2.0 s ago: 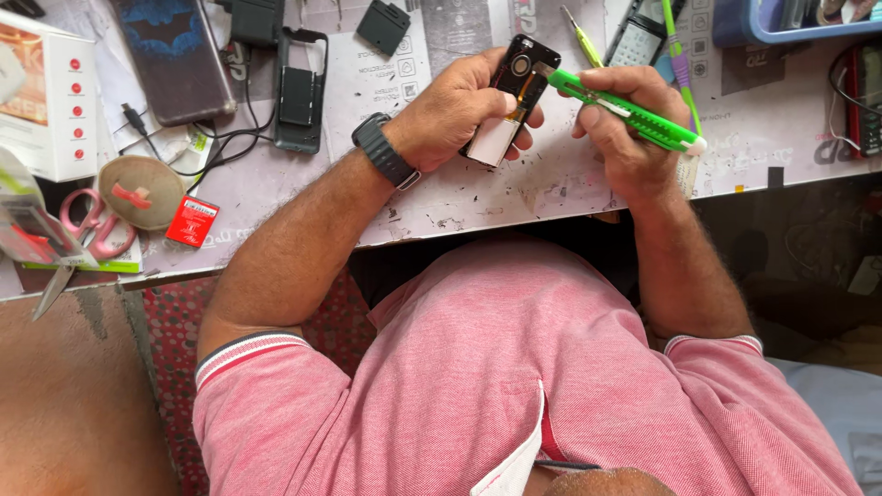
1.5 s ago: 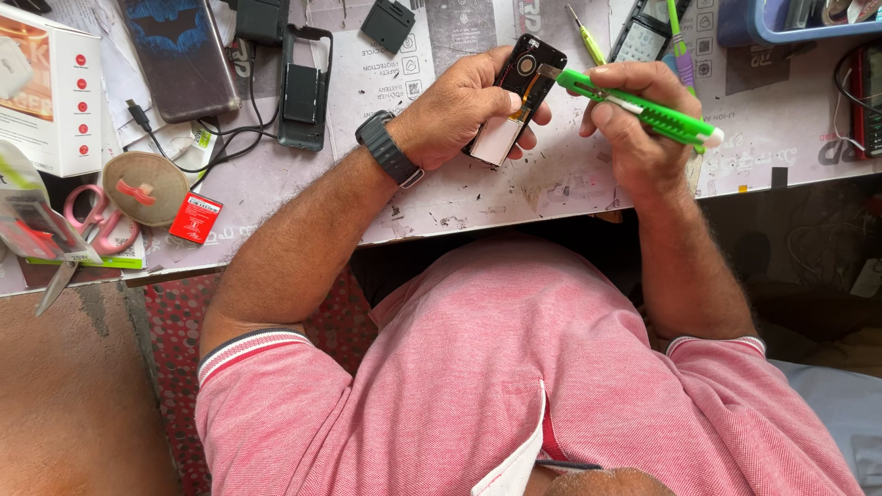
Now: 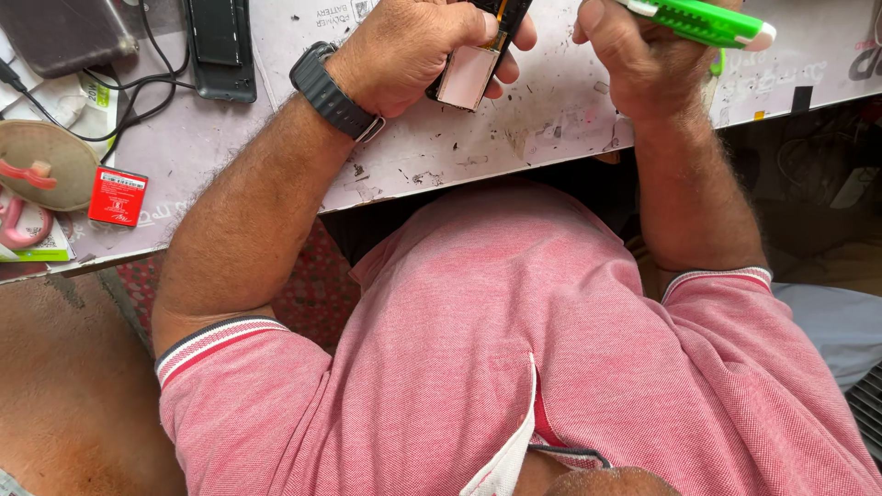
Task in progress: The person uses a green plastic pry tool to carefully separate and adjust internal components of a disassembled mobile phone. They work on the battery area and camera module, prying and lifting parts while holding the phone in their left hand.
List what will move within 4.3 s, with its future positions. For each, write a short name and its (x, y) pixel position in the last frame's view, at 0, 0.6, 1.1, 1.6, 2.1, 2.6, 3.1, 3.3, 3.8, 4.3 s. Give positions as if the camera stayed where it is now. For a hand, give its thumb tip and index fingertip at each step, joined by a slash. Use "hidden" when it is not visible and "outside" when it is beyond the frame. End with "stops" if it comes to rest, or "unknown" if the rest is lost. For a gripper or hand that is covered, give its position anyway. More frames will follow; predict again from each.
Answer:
green plastic blade tool: (675, 14) (670, 20) (676, 17) (680, 17) (633, 45) (647, 42) (655, 38) stops
left hand: (482, 29)/(520, 22) (485, 34)/(521, 24) (486, 38)/(521, 31) (487, 39)/(521, 29) (488, 40)/(516, 33) (493, 15)/(514, 31) (489, 32)/(514, 35) stops
right hand: (600, 5)/(603, 7) (593, 12)/(599, 13) (601, 8)/(598, 21) (599, 5)/(602, 13) (572, 23)/(583, 5) (571, 25)/(587, 17) (578, 22)/(586, 20) (577, 23)/(588, 23) (577, 19)/(589, 29) (572, 36)/(597, 25)

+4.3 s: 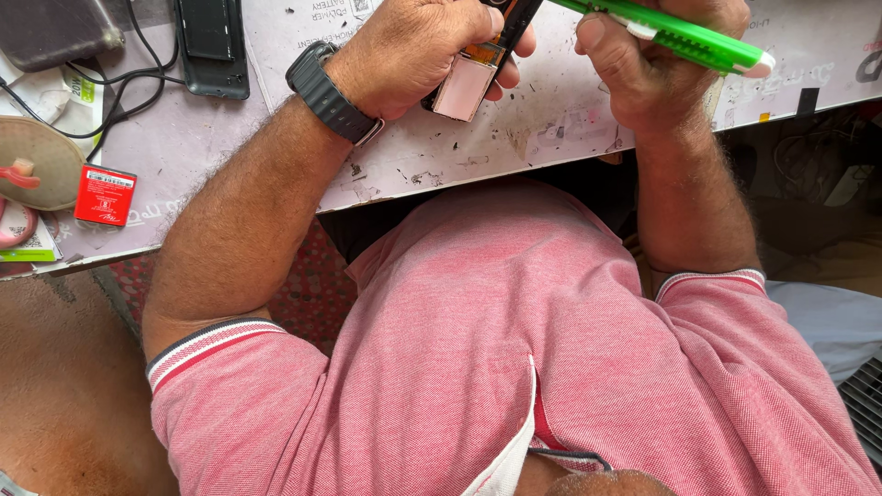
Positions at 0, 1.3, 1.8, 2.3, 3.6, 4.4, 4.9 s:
left hand: (489, 18)/(518, 26) (496, 25)/(520, 32) (497, 26)/(521, 33) (498, 31)/(520, 38) (494, 29)/(519, 42) stops
right hand: (578, 27)/(604, 16) (582, 27)/(601, 12) (582, 24)/(605, 20) (576, 27)/(602, 20) (583, 24)/(593, 31) stops

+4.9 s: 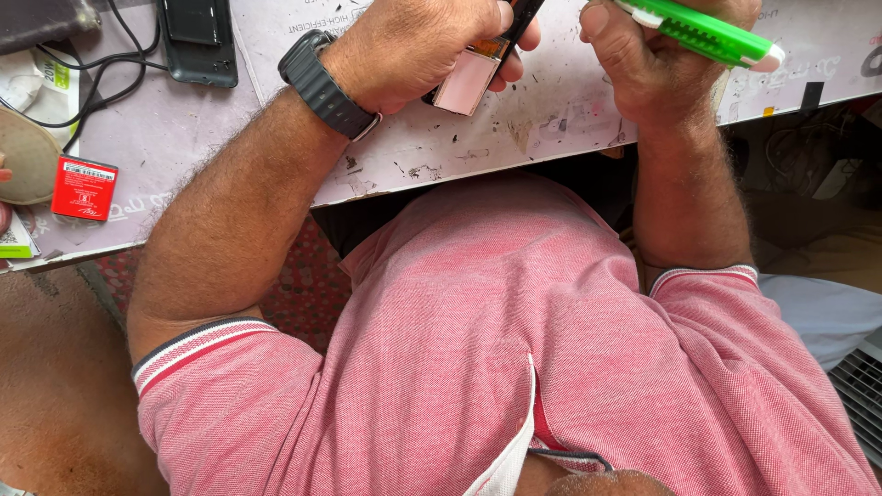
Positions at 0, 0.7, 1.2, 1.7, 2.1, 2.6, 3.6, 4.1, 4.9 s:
disassembled black mobile phone: (484, 41) (484, 43) (485, 45) (484, 46) (485, 43) (482, 44) (472, 27) (481, 23) (495, 18)
green plastic blade tool: (681, 22) (684, 23) (683, 25) (680, 27) (681, 26) (694, 34) (611, 81) (610, 88) hidden
left hand: (504, 14)/(525, 32) (503, 11)/(523, 35) (504, 16)/(526, 37) (499, 19)/(524, 36) (504, 14)/(526, 32) (495, 19)/(524, 31) outside unknown
right hand: (588, 6)/(605, 18) (589, 8)/(600, 18) (589, 8)/(600, 15) (593, 10)/(598, 16) (596, 6)/(602, 18) (602, 8)/(616, 11) (582, 41)/(585, 37) (572, 84)/(568, 72) (511, 83)/(530, 50)

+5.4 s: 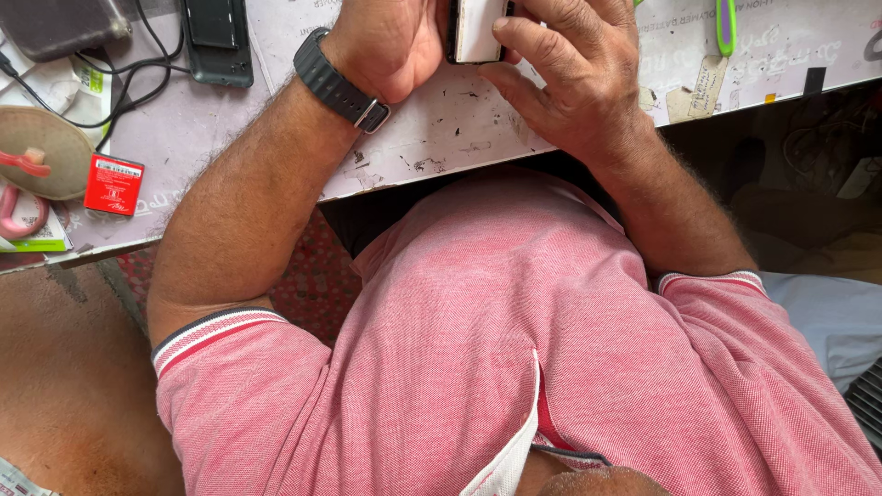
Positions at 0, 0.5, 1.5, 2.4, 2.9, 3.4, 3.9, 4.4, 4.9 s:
disassembled black mobile phone: (478, 21) (477, 27) (482, 13) (495, 11) outside outside outside outside outside
left hand: outside outside/(452, 2) outside/(453, 4) outside outside outside outside outside (545, 38)/outside
right hand: (493, 69)/(507, 33) (491, 67)/(506, 31) (509, 24)/(521, 16) (515, 15)/outside outside (470, 39)/outside (507, 63)/(539, 35) (508, 61)/(534, 33) (567, 7)/outside

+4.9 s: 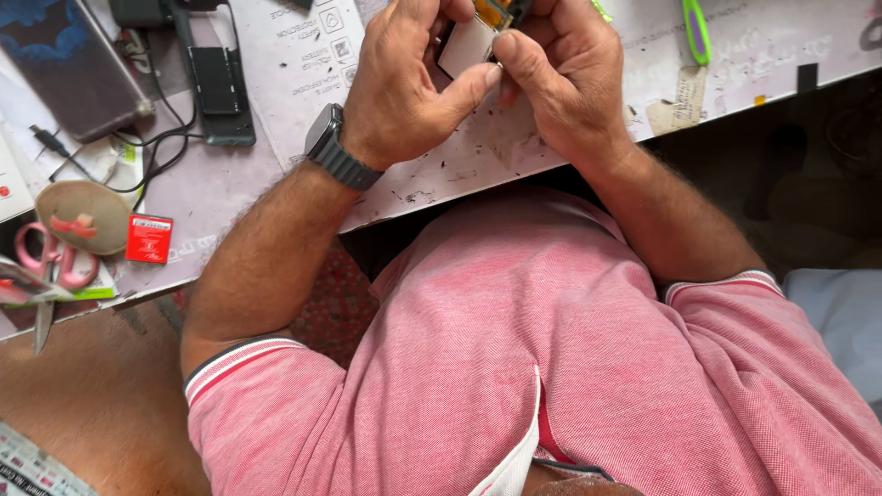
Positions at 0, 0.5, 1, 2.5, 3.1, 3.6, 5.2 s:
disassembled black mobile phone: (482, 25) (464, 45) (419, 53) (424, 54) (423, 58) (426, 58) (431, 61)
green plastic blade tool: (560, 18) (561, 32) (563, 46) (644, 20) (674, 10) (672, 6) hidden
left hand: (490, 68)/(460, 15) (449, 23)/(473, 12) outside/(448, 9) outside/(457, 10) outside/(458, 22) (422, 5)/(457, 24) (427, 11)/(462, 28)
right hand: (504, 39)/(502, 13) (487, 50)/(480, 22) (571, 77)/(596, 26) (598, 24)/outside outside/(590, 12) (584, 17)/(592, 19) unknown

